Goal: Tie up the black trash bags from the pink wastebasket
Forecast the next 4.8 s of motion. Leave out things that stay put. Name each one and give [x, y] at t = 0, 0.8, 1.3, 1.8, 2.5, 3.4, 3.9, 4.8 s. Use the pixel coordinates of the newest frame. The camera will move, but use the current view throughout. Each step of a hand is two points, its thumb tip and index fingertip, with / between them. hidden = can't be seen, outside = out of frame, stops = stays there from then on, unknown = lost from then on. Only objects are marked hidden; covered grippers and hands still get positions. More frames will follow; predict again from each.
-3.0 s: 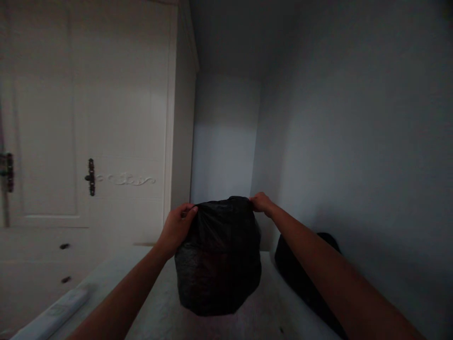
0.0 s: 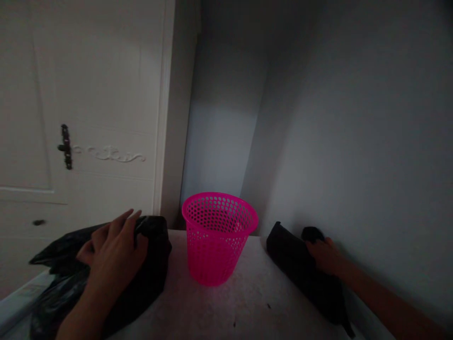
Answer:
black trash bag: [306, 269] [275, 174] [227, 195] [231, 215] stops
right hand: [318, 256]/[306, 248] [303, 151]/[298, 148] [240, 171]/[237, 166] [226, 201]/[224, 187] [238, 216]/[235, 212] [245, 214]/[237, 208] [243, 217]/[232, 207] [247, 208]/[247, 213]

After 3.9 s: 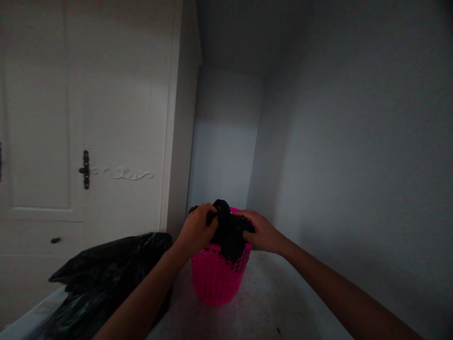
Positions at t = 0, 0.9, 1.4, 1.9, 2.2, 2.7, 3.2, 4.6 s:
black trash bag: [227, 230] [228, 229] [223, 230] [222, 224] [221, 228] [231, 236] [214, 234] [226, 238]
left hand: [215, 217]/[218, 214] [205, 216]/[211, 212] [209, 213]/[211, 208] [191, 203]/[196, 208] [191, 216]/[191, 211] [205, 269]/[212, 268] [171, 230]/[169, 221] [198, 221]/[198, 222]
right hand: [244, 232]/[233, 221] [246, 223]/[247, 227] [227, 232]/[226, 205] [261, 216]/[260, 216] [273, 218]/[265, 215] [310, 244]/[309, 219] [293, 219]/[289, 218] [252, 219]/[252, 220]

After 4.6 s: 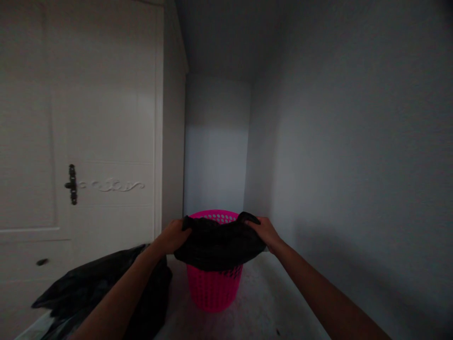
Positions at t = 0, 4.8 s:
black trash bag: [219, 245] [216, 260]
right hand: [246, 222]/[245, 223] [255, 253]/[253, 255]

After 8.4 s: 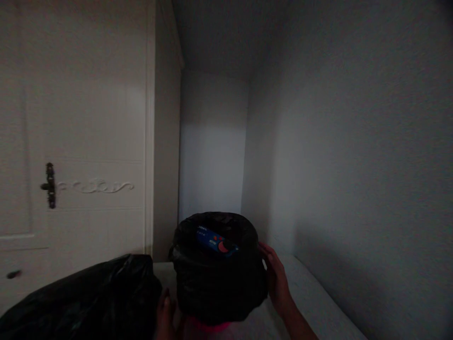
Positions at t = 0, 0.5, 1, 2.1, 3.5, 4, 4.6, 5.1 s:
black trash bag: [219, 269] [216, 266] [217, 265] [216, 251] [214, 239] [213, 240] [211, 237] [214, 235]
right hand: [269, 252]/[260, 244] [262, 265]/[256, 266] [265, 257]/[258, 255] [249, 273]/[260, 240] [231, 260]/[222, 254] [231, 247]/[224, 248] [218, 252]/[223, 260] [212, 254]/[222, 261]

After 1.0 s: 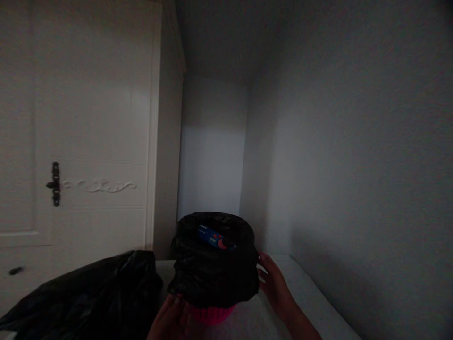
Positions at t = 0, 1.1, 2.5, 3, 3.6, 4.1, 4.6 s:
black trash bag: [215, 262] [215, 248] [213, 235] [212, 237] [211, 234] stops
left hand: [177, 300]/[176, 292] [185, 292]/[185, 272] [202, 257]/[209, 249] [202, 251]/[199, 235] [186, 235]/[195, 219] [185, 220]/[188, 222] unknown
right hand: [260, 254]/[255, 253] [245, 269]/[256, 238] [229, 255]/[221, 249] [229, 244]/[223, 245] [217, 248]/[221, 256] [212, 250]/[221, 257] [207, 258]/[218, 261]

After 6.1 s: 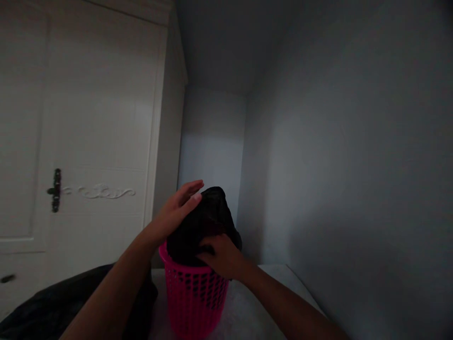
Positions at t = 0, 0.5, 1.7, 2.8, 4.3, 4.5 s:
black trash bag: [204, 230] [205, 230] [201, 236] [212, 239] stops
left hand: [198, 196]/[202, 185] [205, 236]/[205, 223] [176, 215]/[185, 215] [201, 247]/[210, 237] [209, 229]/[203, 208] [215, 235]/[210, 210]
right hand: [197, 255]/[195, 258] [211, 247]/[208, 247] [224, 215]/[230, 198] [210, 227]/[212, 222] [216, 221]/[217, 218] [211, 224]/[210, 223]

